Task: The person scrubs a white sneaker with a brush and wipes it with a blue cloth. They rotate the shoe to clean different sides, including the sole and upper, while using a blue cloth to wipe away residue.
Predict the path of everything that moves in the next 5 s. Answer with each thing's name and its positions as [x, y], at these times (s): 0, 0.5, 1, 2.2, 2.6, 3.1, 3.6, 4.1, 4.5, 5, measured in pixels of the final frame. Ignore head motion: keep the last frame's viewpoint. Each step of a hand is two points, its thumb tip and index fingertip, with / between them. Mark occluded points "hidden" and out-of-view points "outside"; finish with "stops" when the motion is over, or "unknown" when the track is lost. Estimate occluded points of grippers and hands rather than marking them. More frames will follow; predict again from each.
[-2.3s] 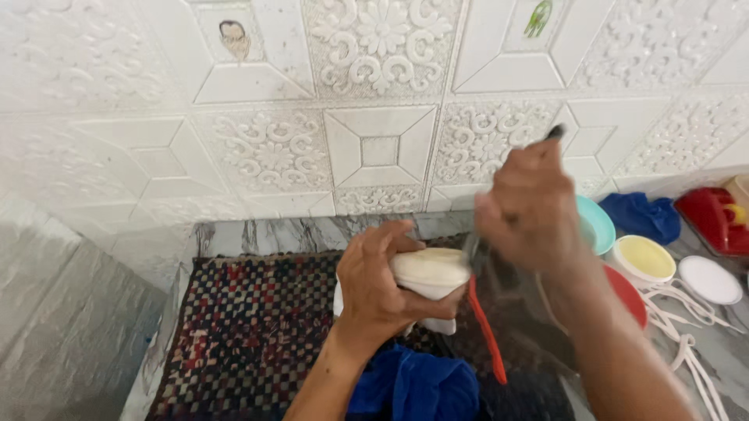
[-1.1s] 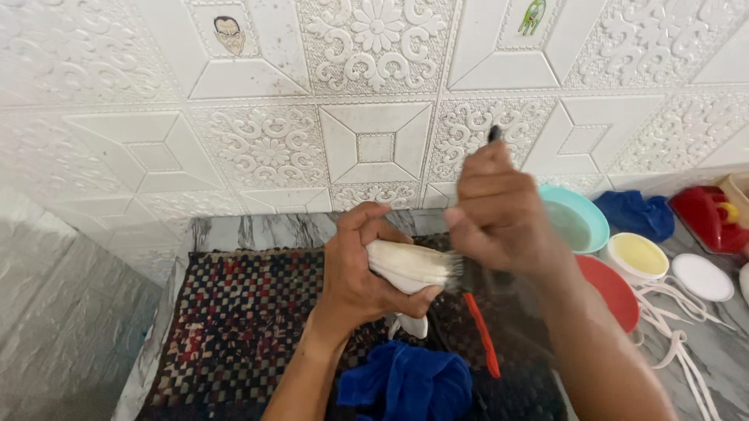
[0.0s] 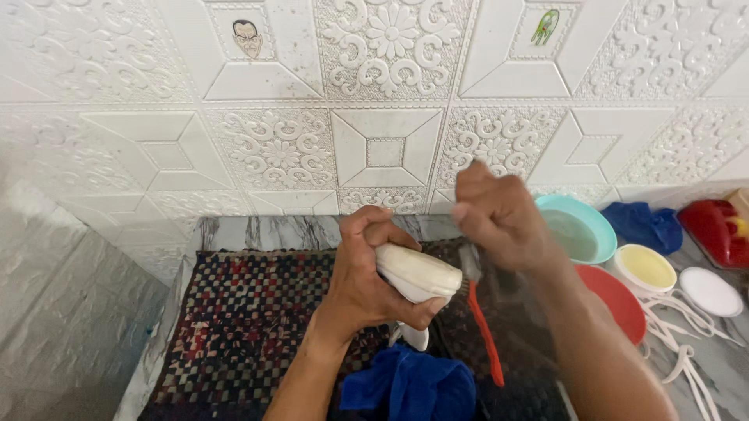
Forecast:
white sneaker: [417, 281] [412, 275] [416, 270] [399, 250] [386, 242] [361, 247] [338, 251] [345, 303] [329, 259] [321, 282]
small black brush: [470, 240] [465, 231] [459, 236] [507, 245] [483, 281] hidden hidden hidden hidden hidden
blue cloth: [410, 382] [410, 382] [410, 382] [410, 382] [410, 382] [379, 217] [374, 191] [342, 241] [382, 230] [382, 215]
left hand: [450, 311]/[390, 217] [445, 307]/[380, 219] [449, 307]/[386, 223] [431, 261]/[361, 220] [415, 251]/[358, 199] [409, 251]/[331, 203] [367, 242]/[261, 190] [380, 265]/[333, 230] [343, 254]/[275, 190] [286, 225]/[257, 183]
right hand: [445, 202]/[485, 234] [449, 215]/[486, 246] [453, 212]/[484, 243] [509, 258]/[525, 275] [421, 388]/[433, 332] [383, 242]/[435, 194] [387, 217]/[388, 206] [360, 246]/[357, 210] [392, 289]/[389, 253] [388, 266]/[383, 224]

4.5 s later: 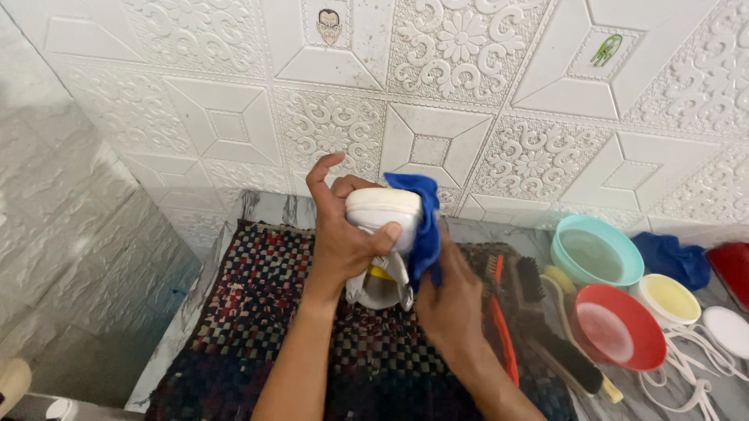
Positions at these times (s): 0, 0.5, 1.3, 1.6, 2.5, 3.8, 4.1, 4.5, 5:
white sneaker: [383, 234] [367, 257] [331, 262] [335, 270] [383, 261] [438, 273] [441, 278] [448, 282] [448, 279]
small black brush: hidden hidden hidden hidden [654, 320] [474, 228] [463, 253] [513, 222] [607, 262]
blue cloth: [423, 222] [426, 207] [374, 278] [425, 260] [393, 234] stops
left hand: [398, 231]/[342, 166] [348, 198]/[321, 159] [289, 194]/[304, 166] [287, 210]/[316, 167] [379, 196]/[385, 187] [427, 272]/[430, 217] [434, 278]/[446, 236] [444, 305]/[445, 225] [426, 240]/[456, 242]
right hand: [429, 275]/[431, 241] [432, 251]/[433, 211] [400, 316]/[383, 288] [443, 255]/[433, 227] [663, 352]/[645, 328] [502, 245]/[486, 229] [500, 266]/[474, 254] [535, 238]/[528, 232] [636, 283]/[616, 270]

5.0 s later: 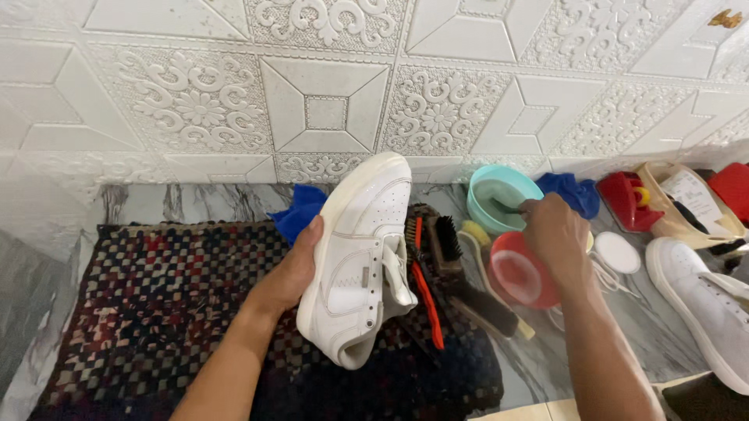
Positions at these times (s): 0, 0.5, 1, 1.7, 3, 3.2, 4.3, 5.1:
white sneaker: [357, 260] [363, 263] [357, 267] [351, 258] [350, 262] [350, 260] [342, 259] [319, 262]
small black brush: [515, 209] [430, 189] [379, 237] [384, 231] [393, 200] [396, 204] [543, 232] [395, 227]
left hand: [324, 222]/[363, 216] [325, 225]/[371, 207] [315, 224]/[371, 224] [311, 218]/[369, 213] [323, 217]/[368, 215] [320, 216]/[364, 218] [291, 218]/[340, 209] [262, 212]/[334, 199]
right hand: [541, 227]/[523, 216] [418, 204]/[436, 247] [419, 220]/[399, 216] [422, 257]/[384, 251] [432, 210]/[405, 210] [433, 212]/[409, 213] [562, 252]/[550, 244] [453, 251]/[418, 234]

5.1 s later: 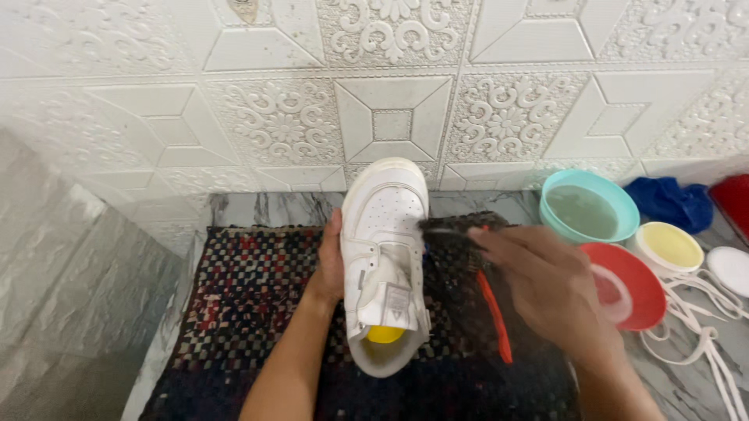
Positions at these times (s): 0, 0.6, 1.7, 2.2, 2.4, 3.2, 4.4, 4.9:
white sneaker: [385, 264] [386, 260] [388, 263] [387, 260] [389, 264] [375, 259] [368, 263] [403, 273]
small black brush: [459, 233] [424, 210] [407, 230] [410, 201] [399, 206] [413, 232] [446, 234] [488, 164]
left hand: [336, 217]/[399, 206] [343, 212]/[395, 204] [342, 214]/[400, 206] [346, 212]/[401, 206] [349, 213]/[401, 210] [336, 213]/[391, 208] [344, 216]/[396, 208] [364, 218]/[395, 217]
right hand: [519, 259]/[481, 240] [493, 232]/[437, 211] [466, 222]/[415, 222] [417, 255]/[418, 193] [396, 289]/[414, 175] [467, 240]/[443, 239] [478, 274]/[461, 270] [457, 198]/[485, 195]

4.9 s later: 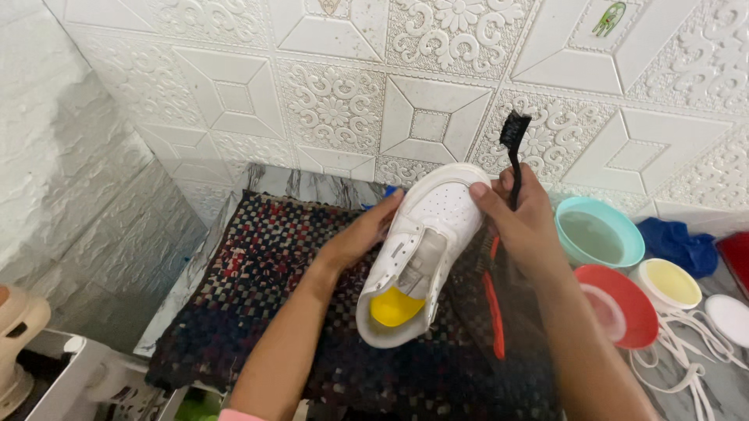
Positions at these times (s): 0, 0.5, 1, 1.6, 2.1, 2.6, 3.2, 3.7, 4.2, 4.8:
white sneaker: [421, 251] [425, 248] [436, 243] [432, 244] [426, 235] [418, 223] [403, 216] [402, 221] [412, 220] [399, 220]
small black brush: [515, 164] [532, 174] [537, 179] [644, 319] [572, 248] [432, 246] [434, 242] [440, 224] [439, 202] [595, 223]
left hand: [396, 196]/[421, 204] [398, 299]/[396, 271] [428, 292]/[427, 240] [389, 267]/[407, 253] [387, 274]/[395, 266] [378, 243]/[405, 228] [349, 249]/[384, 213] [350, 243]/[389, 218] [352, 229]/[399, 219] [342, 251]/[376, 229]
right hand: [482, 189]/[508, 192] [481, 198]/[519, 210] [495, 202]/[528, 212] [675, 345]/[631, 320] [602, 276]/[582, 255] [480, 246]/[463, 231] [456, 286]/[438, 274] [461, 245]/[448, 236] [447, 272]/[415, 249] [607, 264]/[603, 229]

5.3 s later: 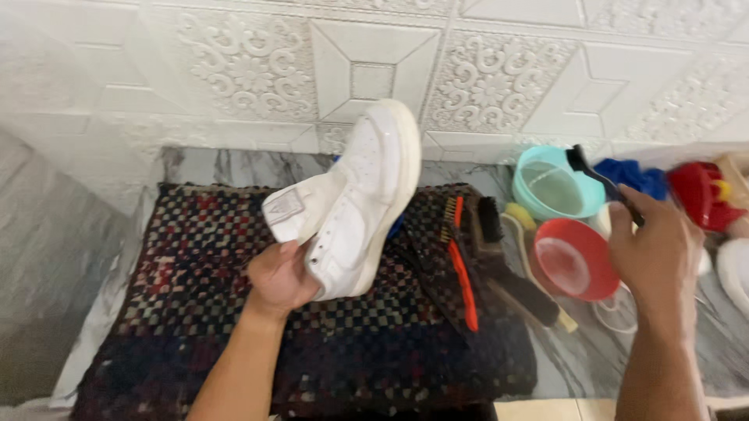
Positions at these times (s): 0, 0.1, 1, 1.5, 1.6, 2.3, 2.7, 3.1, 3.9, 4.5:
white sneaker: [351, 201] [357, 200] [365, 201] [360, 198] [361, 204] [352, 198] [330, 195] [318, 196] [314, 195] [332, 189]
small black brush: [606, 185] [579, 189] [361, 254] [376, 226] [365, 268] [369, 241] [353, 281] [349, 271] [355, 281] [350, 258]
left hand: [292, 248]/[324, 209] [294, 245]/[331, 208] [285, 213]/[337, 197] [276, 208]/[340, 195] [273, 202]/[334, 191] [270, 214]/[334, 193] [265, 229]/[320, 189] [256, 221]/[315, 180] [252, 221]/[311, 176] [277, 223]/[331, 184]
right hand: [617, 216]/[614, 196] [601, 222]/[594, 203] [416, 274]/[384, 258] [433, 247]/[403, 236] [424, 266]/[389, 257] [427, 263]/[392, 243] [386, 314]/[366, 284] [394, 314]/[366, 280] [403, 318]/[371, 283] [399, 296]/[370, 267]

